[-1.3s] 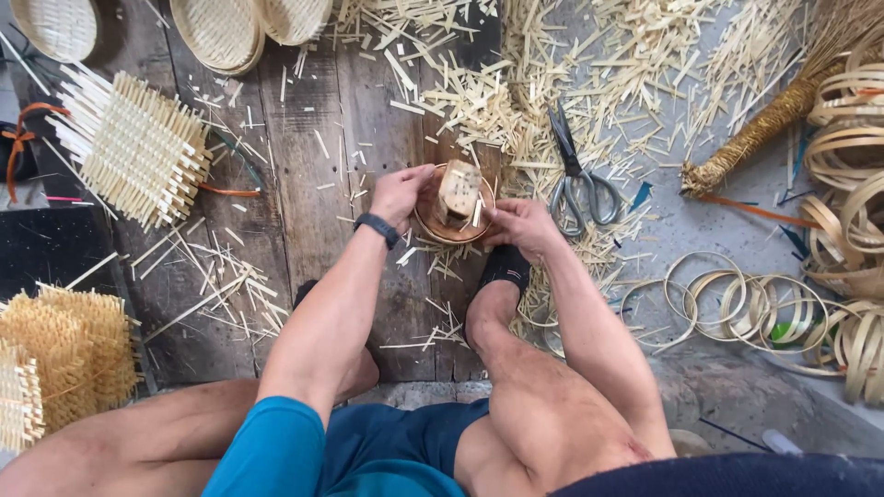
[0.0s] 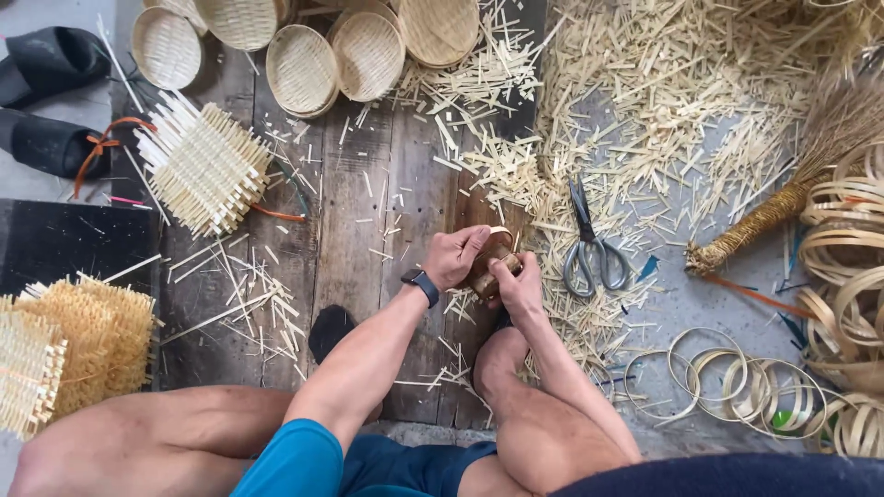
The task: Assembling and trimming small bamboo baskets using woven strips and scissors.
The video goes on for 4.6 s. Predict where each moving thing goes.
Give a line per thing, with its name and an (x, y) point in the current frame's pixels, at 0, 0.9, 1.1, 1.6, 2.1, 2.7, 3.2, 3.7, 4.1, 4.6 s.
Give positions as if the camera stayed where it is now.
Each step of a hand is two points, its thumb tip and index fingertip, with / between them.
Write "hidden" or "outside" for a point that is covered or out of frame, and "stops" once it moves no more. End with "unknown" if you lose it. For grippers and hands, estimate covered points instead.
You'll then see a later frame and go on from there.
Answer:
small round woven bamboo basket: (482, 254) (367, 27) (359, 46) (359, 46) (359, 46) (359, 46) (359, 46) hidden hidden hidden
round wooden mold with handle: (496, 268) (505, 277) (479, 262) (441, 234) (437, 231) (437, 231) hidden hidden hidden hidden
square woven bamboo mat: (204, 166) (204, 166) (204, 166) (204, 166) (179, 142) (341, 156) (454, 227) (450, 228) (462, 233) (462, 233)
thin bamboo ring: (707, 364) (707, 364) (707, 364) (707, 364) (707, 364) (707, 364) (707, 364) (707, 364) (726, 350) (605, 225)
left hand: (481, 229)/(483, 227) (374, 10)/(389, 30) (469, 213)/(466, 236) (395, 208)/(385, 189) (228, 184)/(201, 166) (362, 198)/(374, 187) (424, 231)/(404, 211) (413, 233)/(408, 220) (382, 202)/(358, 191) (542, 231)/(548, 219)
right hand: (492, 260)/(506, 260) (525, 271)/(518, 266) (513, 263)/(499, 246) (485, 250)/(481, 243) (492, 256)/(485, 257) (525, 227)/(484, 232) (487, 238)/(498, 230) (489, 242)/(507, 232) (670, 352)/(696, 356) (562, 281)/(565, 276)

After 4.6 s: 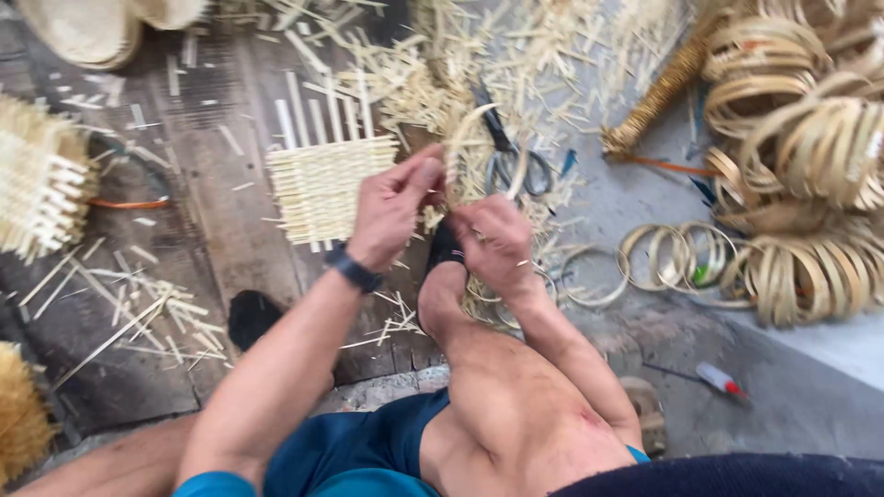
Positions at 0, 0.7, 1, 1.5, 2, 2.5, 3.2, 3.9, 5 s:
thin bamboo ring: (486, 155) (396, 262) (394, 257) (368, 220) (329, 200) (343, 198) (344, 198) (353, 201) (359, 220)
left hand: (434, 165)/(439, 149) (389, 140)/(418, 211) (377, 138)/(411, 200) (360, 150)/(355, 178) (299, 126)/(318, 150) (328, 177)/(325, 175) (327, 173)/(322, 166) (329, 175)/(321, 163) (366, 154)/(367, 158)
right hand: (468, 216)/(470, 211) (412, 204)/(410, 203) (409, 204)/(407, 195) (443, 151)/(432, 181) (419, 173)/(424, 177) (406, 164)/(415, 158) (407, 164)/(411, 157) (418, 170)/(425, 156) (397, 170)/(412, 173)

